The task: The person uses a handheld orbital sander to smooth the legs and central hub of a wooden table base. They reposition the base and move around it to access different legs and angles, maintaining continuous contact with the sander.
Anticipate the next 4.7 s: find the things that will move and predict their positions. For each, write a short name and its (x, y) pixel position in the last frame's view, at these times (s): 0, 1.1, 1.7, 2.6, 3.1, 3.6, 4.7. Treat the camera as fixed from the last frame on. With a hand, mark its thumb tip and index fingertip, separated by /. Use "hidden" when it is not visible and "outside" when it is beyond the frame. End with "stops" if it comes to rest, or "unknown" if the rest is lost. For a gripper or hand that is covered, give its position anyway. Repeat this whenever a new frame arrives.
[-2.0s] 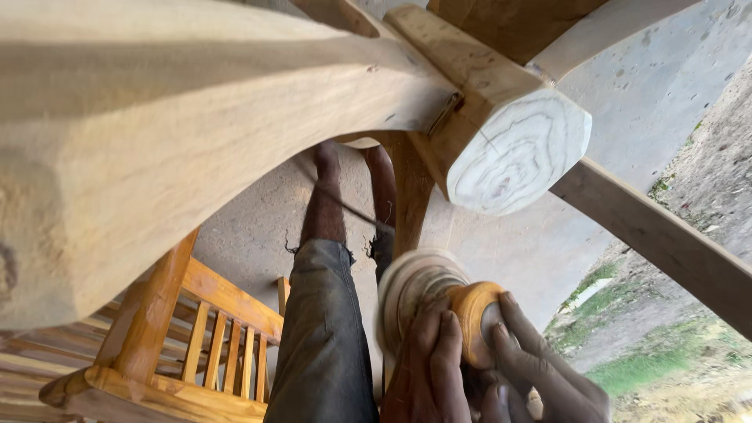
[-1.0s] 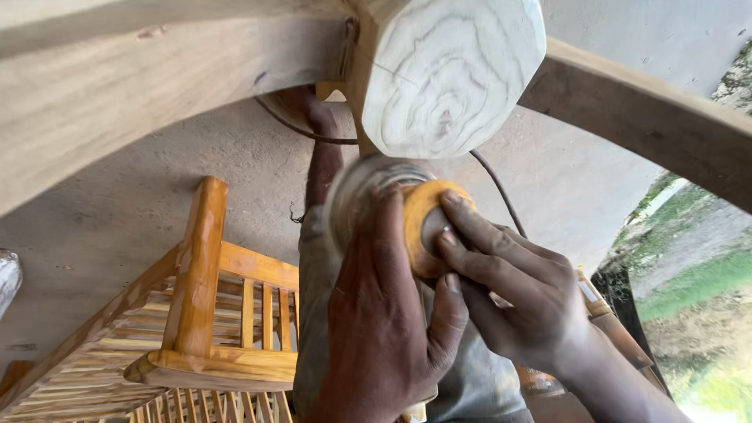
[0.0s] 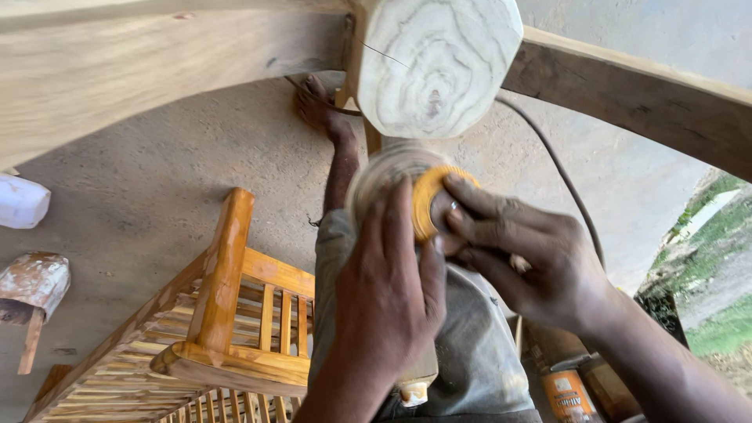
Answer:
orbital sander with orange top: (421, 202) (423, 208) (422, 219) (498, 320) (441, 185) (442, 347) (365, 174)
left hand: (430, 242)/(395, 186) (424, 241)/(406, 183) (426, 239)/(409, 183) (430, 373)/(393, 325) (370, 365)/(326, 342) (370, 363)/(331, 332) (252, 402)/(254, 341)
right hand: (461, 257)/(455, 221) (454, 267)/(457, 228) (454, 272)/(459, 233) (514, 371)/(521, 297) (440, 214)/(461, 143) (468, 376)/(449, 333) (369, 232)/(332, 185)

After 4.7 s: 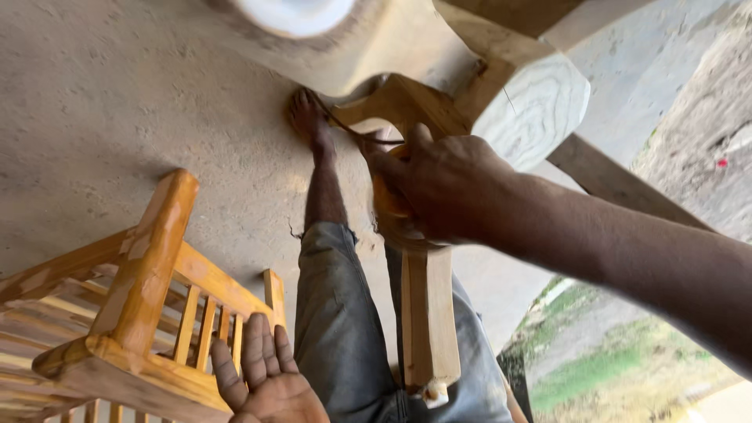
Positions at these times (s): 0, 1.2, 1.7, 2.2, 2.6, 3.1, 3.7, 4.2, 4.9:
orbital sander with orange top: (402, 188) (402, 202) (461, 354) (707, 280) (677, 276) (609, 286) (499, 266) (575, 318) outside
four-legged wooden table base: (523, 108) (523, 108) (523, 108) (523, 108) (523, 108) (479, 114) (506, 117) (538, 132) (511, 114)
left hand: (221, 408)/(216, 341) (204, 398)/(203, 327) (247, 340)/(236, 293) (417, 326)/(412, 273) (446, 324)/(438, 256) (419, 347)/(400, 289) (415, 342)/(415, 326) (432, 314)/(439, 293) (431, 259)/(431, 236)
right hand: (393, 241)/(364, 191) (382, 236)/(364, 165) (476, 400)/(474, 362) (686, 338)/(704, 288) (622, 300)/(671, 251) (588, 315)/(646, 250) (483, 303)/(521, 245) (544, 343)/(578, 291) outside

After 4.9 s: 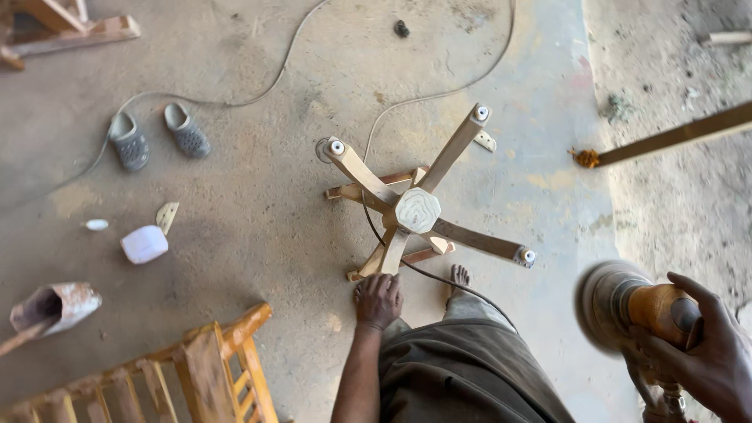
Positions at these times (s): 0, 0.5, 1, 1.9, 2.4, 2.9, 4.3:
orbital sander with orange top: (640, 310) (693, 217) (609, 205) (484, 238) (490, 236) (474, 239) (496, 246)
left hand: (398, 288)/(397, 274) (391, 281)/(360, 274) (426, 280)/(396, 284) (501, 210)/(471, 216) (493, 214)/(475, 219) (464, 215)/(456, 216) (482, 236)/(473, 247)
right hand: (638, 334)/(678, 279) (713, 242)/(725, 176) (621, 217)/(596, 172) (519, 246)/(495, 239) (516, 234)/(499, 230) (505, 232)/(492, 227) (533, 243)/(513, 237)

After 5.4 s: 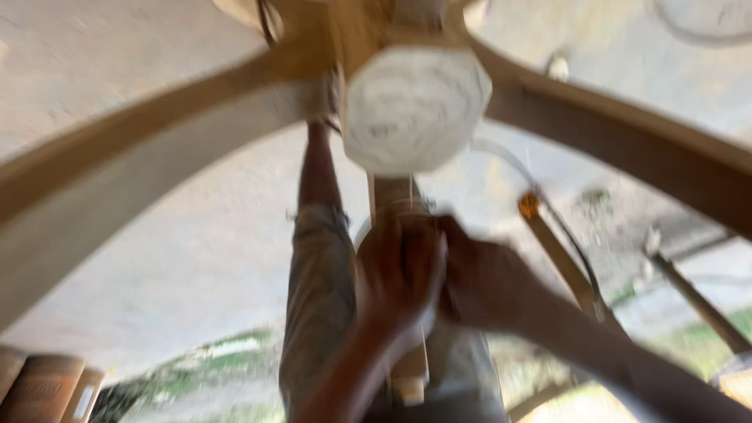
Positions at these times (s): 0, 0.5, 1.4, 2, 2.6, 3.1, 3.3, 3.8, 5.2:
orbital sander with orange top: (402, 244) (402, 241) (419, 267) (434, 229) (468, 211) (445, 204) (436, 198) (496, 223) (430, 165)
left hand: (435, 236)/(424, 216) (425, 285)/(394, 235) (430, 268)/(407, 229) (435, 259)/(404, 225) (478, 238)/(445, 198) (452, 231)/(418, 190) (444, 224)/(407, 186) (516, 252)/(468, 204) (446, 174)/(411, 140)
right hand: (420, 297)/(412, 242) (428, 294)/(416, 217) (456, 280)/(470, 234) (474, 246)/(499, 212) (530, 217)/(539, 192) (510, 205)/(516, 181) (509, 203)/(511, 183) (577, 225)/(569, 199) (466, 144)/(480, 130)

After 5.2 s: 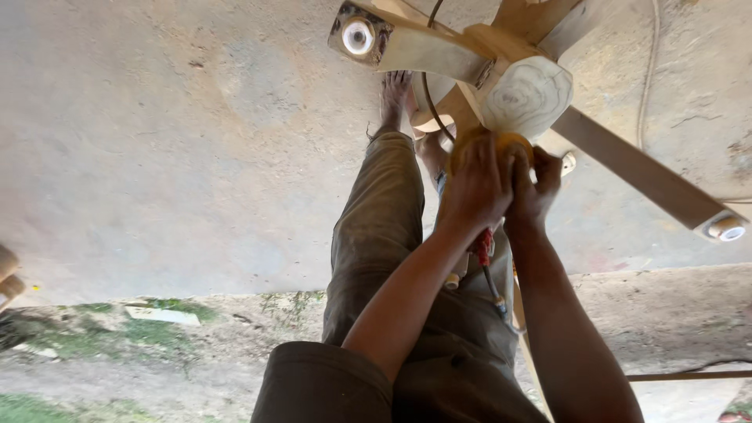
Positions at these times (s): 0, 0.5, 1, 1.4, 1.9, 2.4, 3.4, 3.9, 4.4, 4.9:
orbital sander with orange top: (496, 156) (526, 180) (503, 173) (503, 176) (508, 184) (510, 162) (498, 208) (505, 175) (504, 193) (502, 233)
left hand: (513, 156)/(495, 132) (554, 181)/(537, 156) (515, 177)/(495, 151) (522, 177)/(502, 150) (527, 176)/(507, 149) (526, 165)/(507, 140) (523, 204)/(501, 173) (522, 179)/(499, 149) (524, 191)/(499, 162) (527, 247)/(504, 209)
right hand: (522, 153)/(531, 150) (562, 180)/(558, 167) (533, 171)/(530, 156) (540, 171)/(540, 155) (546, 172)/(546, 157) (550, 160)/(545, 148) (545, 190)/(535, 175) (546, 187)/(541, 171) (546, 190)/(537, 173) (552, 232)/(545, 215)

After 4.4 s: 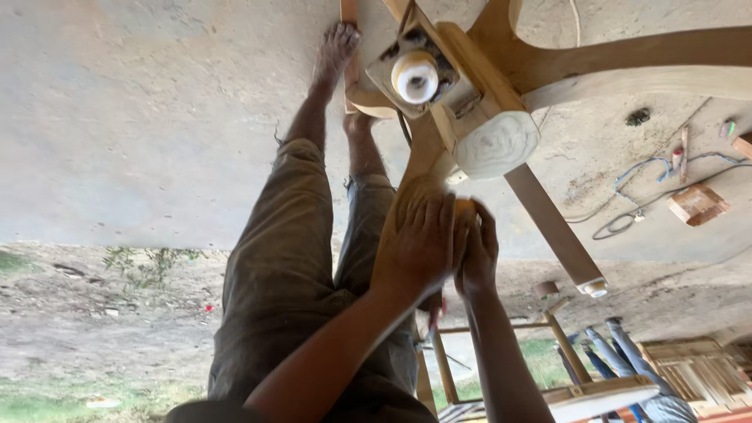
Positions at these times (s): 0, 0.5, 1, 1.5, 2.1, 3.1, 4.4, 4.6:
orbital sander with orange top: (444, 215) (432, 249) (423, 162) (376, 255) (398, 151) (411, 206) (388, 263) (412, 174)
four-legged wooden table base: (491, 140) (491, 140) (491, 140) (491, 140) (491, 140) (491, 140) (458, 117) (442, 101)
left hand: (469, 226)/(452, 190) (458, 274)/(445, 234) (437, 175)/(428, 129) (376, 255)/(370, 218) (405, 129)/(397, 102) (425, 230)/(417, 179) (426, 63)/outside (409, 37)/outside
right hand: (477, 217)/(470, 198) (470, 253)/(465, 234) (439, 158)/(438, 137) (382, 243)/(379, 223) (406, 128)/(407, 111) (423, 230)/(435, 184) (378, 278)/(405, 238) (401, 190)/(431, 158)

